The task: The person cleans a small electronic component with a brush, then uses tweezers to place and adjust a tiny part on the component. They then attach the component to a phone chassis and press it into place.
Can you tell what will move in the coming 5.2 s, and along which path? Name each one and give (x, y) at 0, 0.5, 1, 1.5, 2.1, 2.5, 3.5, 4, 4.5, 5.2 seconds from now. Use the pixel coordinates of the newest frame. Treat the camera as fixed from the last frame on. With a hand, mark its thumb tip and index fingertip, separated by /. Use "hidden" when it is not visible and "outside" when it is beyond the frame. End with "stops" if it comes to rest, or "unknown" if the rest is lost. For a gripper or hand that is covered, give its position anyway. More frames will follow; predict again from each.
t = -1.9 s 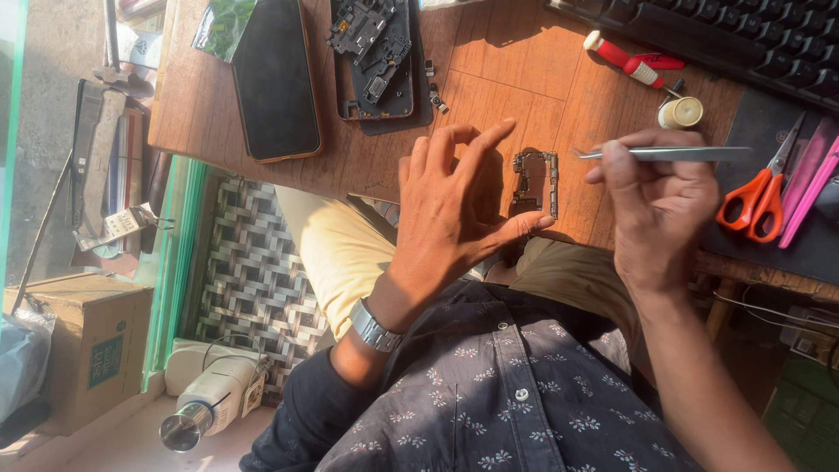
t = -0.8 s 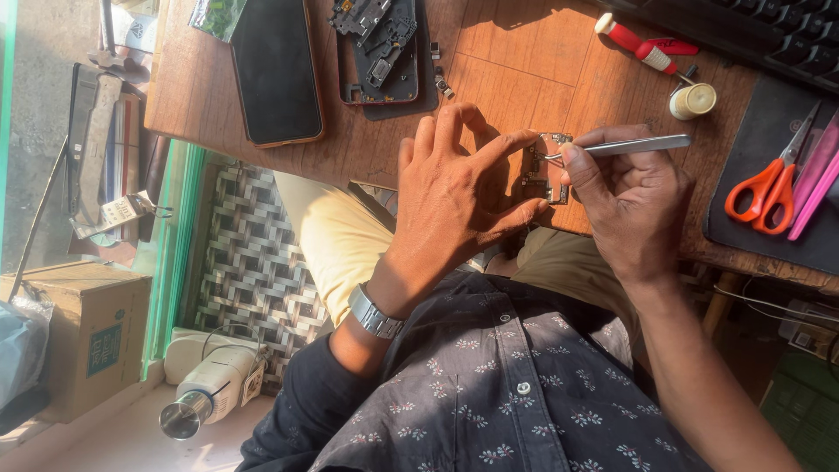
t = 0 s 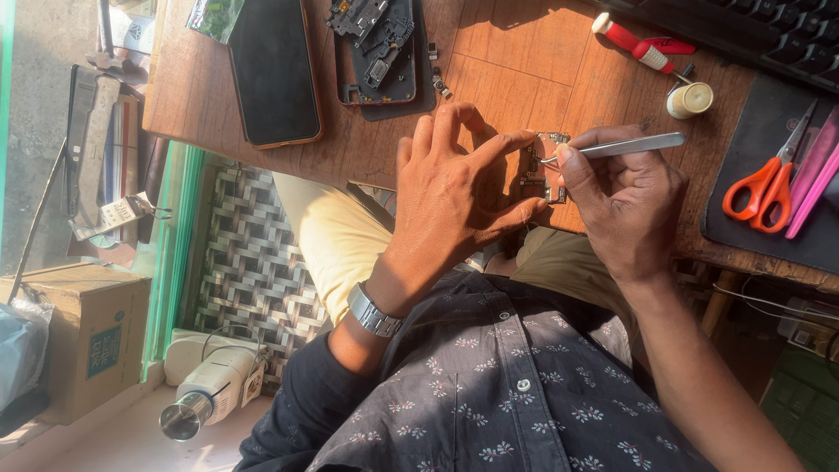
metal tweezers: (616, 148) (617, 147) (617, 147) (617, 147) (618, 146) (617, 149) (617, 150) (635, 158) (684, 165) (632, 164)
left hand: (545, 209)/(525, 135) (544, 211)/(525, 134) (549, 214)/(526, 136) (552, 213)/(526, 133) (555, 213)/(526, 136) (553, 211)/(526, 136) (552, 218)/(526, 136) (544, 213)/(526, 139) (547, 212)/(509, 110) (549, 211)/(533, 137)
right hand: (567, 151)/(574, 149) (567, 152)/(574, 152) (567, 149)/(574, 150) (566, 148)/(574, 149) (569, 149)/(575, 147) (568, 150)/(575, 148) (566, 148)/(576, 146) (586, 159)/(594, 153) (636, 156)/(649, 158) (620, 177)/(639, 164)

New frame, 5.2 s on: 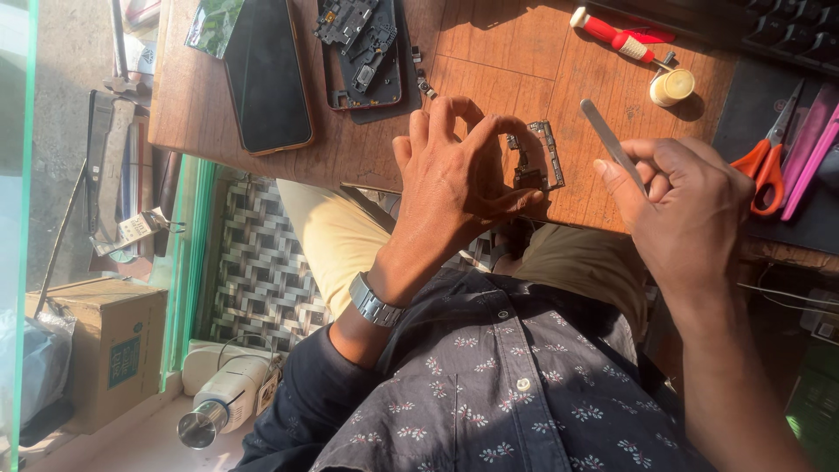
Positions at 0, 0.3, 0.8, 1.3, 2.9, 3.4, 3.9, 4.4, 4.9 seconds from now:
metal tweezers: (619, 152) (619, 146) (592, 107) (616, 133) (607, 119) (617, 117) (614, 118) (620, 130) (631, 145)
small phone circuit board: (536, 157) (535, 155) (536, 158) (578, 140) (586, 135) (587, 134) (595, 128) (633, 114) (631, 98)
phone chassis with white and green battery: hidden hidden hidden hidden outside outside outside (500, 137) (504, 140)
left hand: (538, 202)/(517, 129) (534, 203)/(503, 105) (513, 196)/(488, 143) (496, 175)/(512, 141) unknown
right hand: (607, 165)/(626, 151) (601, 159)/(636, 133) (536, 201)/(532, 125) (568, 152)/(604, 124) (604, 149)/(622, 138) (597, 147)/(616, 138) (607, 146)/(627, 137) (643, 136)/(674, 127) (639, 119)/(672, 113)

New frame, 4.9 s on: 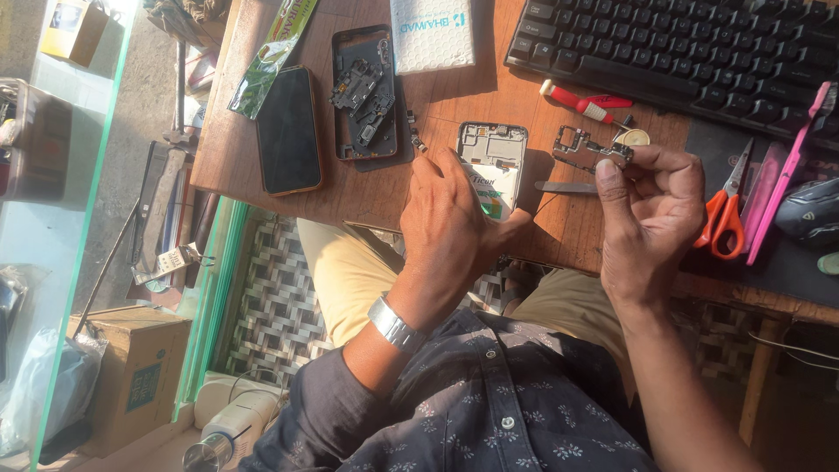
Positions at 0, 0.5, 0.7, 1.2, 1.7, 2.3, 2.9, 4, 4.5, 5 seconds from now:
metal tweezers: (583, 187) (627, 145) stops
small phone circuit board: (591, 149) (578, 129) (571, 116) (489, 134) (483, 132) (475, 138) (499, 145) stops
phone chassis with white and green battery: (489, 185) (495, 191) (497, 191) (495, 203) stops
left hand: (525, 216)/(450, 163) (521, 210)/(458, 167) (529, 210)/(457, 146) (503, 131)/(501, 112) (488, 134)/(482, 115) (484, 138)/(486, 114) (505, 141)/(506, 120) (508, 147)/(521, 128) stops
right hand: (601, 167)/(629, 162) (591, 141)/(614, 112) (587, 125)/(606, 104) (541, 133)/(553, 102) (526, 158)/(542, 148) (531, 158)/(540, 153) (529, 160)/(528, 134) (537, 158)/(566, 144) stops

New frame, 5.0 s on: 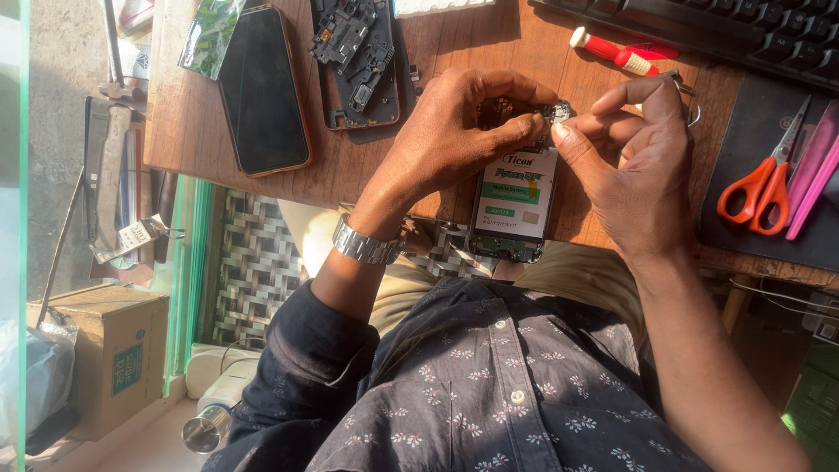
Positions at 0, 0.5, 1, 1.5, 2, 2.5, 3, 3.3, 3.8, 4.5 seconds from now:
small phone circuit board: (514, 115) (517, 115) (520, 117) (519, 117) (519, 118) (516, 119) (525, 117) (530, 120) (533, 123) (526, 122)
left hand: (532, 123)/(547, 95) (541, 125)/(548, 101) (546, 128)/(549, 107) (543, 129)/(545, 105) (543, 129)/(543, 106) (538, 123)/(541, 105) (536, 111)/(539, 88) (537, 112)/(541, 89) (534, 137)/(546, 72) (532, 130)/(539, 85)
right hand: (561, 130)/(599, 115) (560, 128)/(595, 110) (558, 130)/(593, 114) (557, 132)/(593, 109) (557, 135)/(590, 113) (553, 137)/(582, 108) (552, 146)/(562, 118) (554, 151)/(567, 119) (558, 149)/(571, 124) (560, 148)/(565, 134)

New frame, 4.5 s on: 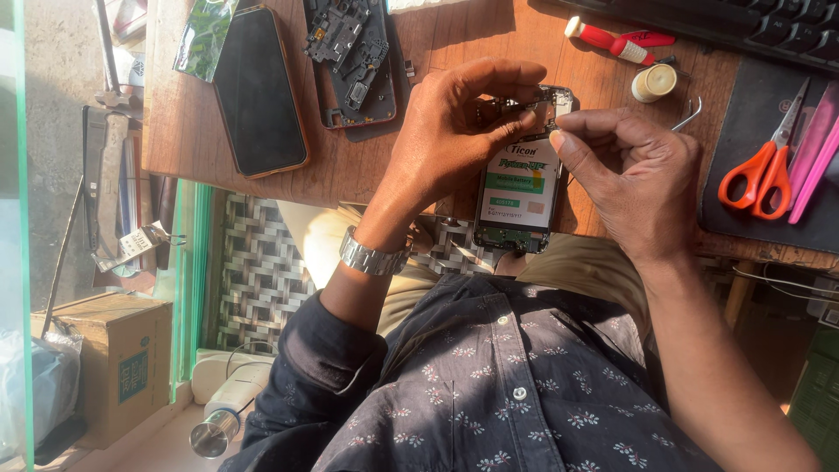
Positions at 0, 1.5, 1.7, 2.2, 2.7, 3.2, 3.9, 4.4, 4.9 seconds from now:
small phone circuit board: (524, 113) (536, 111) (536, 111) (537, 110) (534, 110) (537, 110) (533, 105) (570, 97) (565, 98)
left hand: (531, 120)/(537, 74) (538, 122)/(538, 64) (538, 122)/(537, 62) (537, 122)/(537, 59) (537, 120)/(534, 56) (538, 123)/(537, 61) (545, 120)/(547, 51) (517, 117)/(520, 60) (522, 152)/(526, 110)
right hand: (560, 138)/(565, 124) (571, 117)/(567, 109) (573, 117)/(568, 110) (570, 115)/(566, 107) (570, 113)/(565, 108) (579, 117)/(569, 106) (567, 115)/(571, 75) (598, 111)/(611, 108) (593, 111)/(609, 102)

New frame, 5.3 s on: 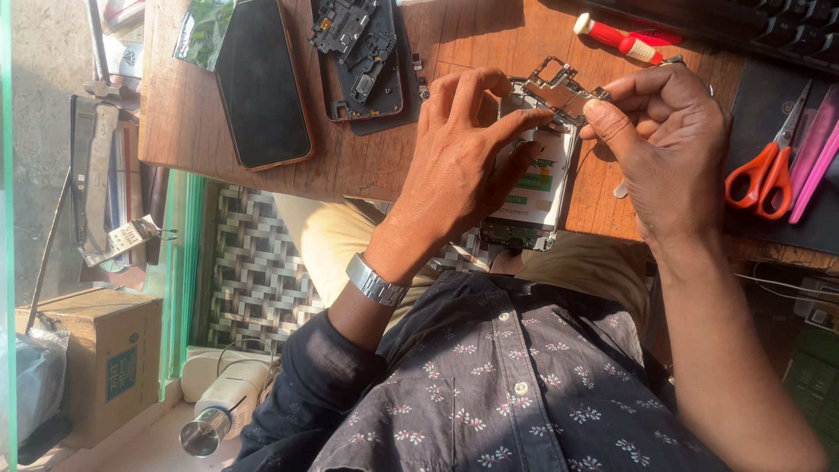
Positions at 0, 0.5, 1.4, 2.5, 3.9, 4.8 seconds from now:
small phone circuit board: (564, 96) (556, 90) (543, 101) (541, 109) stops
left hand: (527, 154)/(544, 113) (530, 156)/(536, 98) (537, 155)/(498, 53) (538, 158)/(518, 81) (537, 157)/(518, 99) (537, 153)/(518, 99)
right hand: (590, 106)/(610, 98) (583, 102)/(601, 94) (574, 105)/(575, 86) (569, 94)/(576, 90) (583, 112)/(581, 98) (569, 133)/(573, 120)

